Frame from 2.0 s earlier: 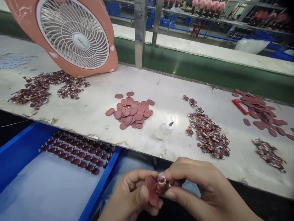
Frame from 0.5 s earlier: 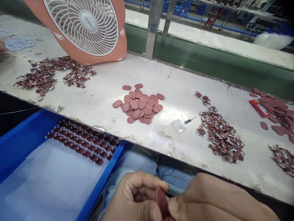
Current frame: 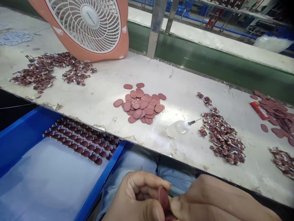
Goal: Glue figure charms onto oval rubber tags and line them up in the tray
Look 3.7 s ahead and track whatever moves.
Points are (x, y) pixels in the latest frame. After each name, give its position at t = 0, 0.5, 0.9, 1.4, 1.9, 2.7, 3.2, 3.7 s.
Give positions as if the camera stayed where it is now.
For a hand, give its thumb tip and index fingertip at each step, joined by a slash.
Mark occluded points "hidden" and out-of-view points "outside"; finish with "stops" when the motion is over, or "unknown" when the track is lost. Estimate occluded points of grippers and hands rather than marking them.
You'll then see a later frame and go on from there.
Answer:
maroon oval rubber tag: hidden (158, 194) (140, 196) (126, 193) (122, 159) (95, 165) (104, 168) (104, 162)
small figure charm: hidden (166, 203) (154, 200) (147, 191) (131, 166) (95, 167) (105, 166) hidden

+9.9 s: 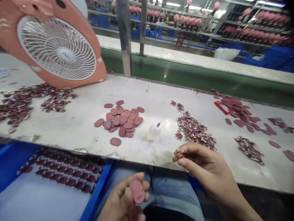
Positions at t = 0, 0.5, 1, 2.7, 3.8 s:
maroon oval rubber tag: hidden (136, 199) (135, 198) (138, 194) (120, 207)
small figure charm: (178, 156) (145, 193) (141, 196) (142, 200) (126, 213)
right hand: (179, 159)/(177, 156) (147, 200)/(142, 196) (144, 199)/(138, 203) (149, 201)/(138, 209) outside/(119, 201)

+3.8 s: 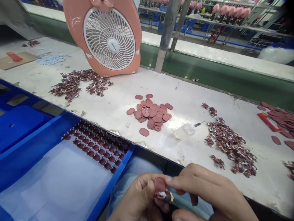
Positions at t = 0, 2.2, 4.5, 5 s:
maroon oval rubber tag: (160, 189) (59, 147) (58, 146) (60, 140)
small figure charm: (165, 196) (54, 148) (52, 148) (55, 139)
left hand: (156, 179)/(169, 187) (57, 148)/(52, 147) (58, 147)/(52, 147) (105, 145)/(101, 140)

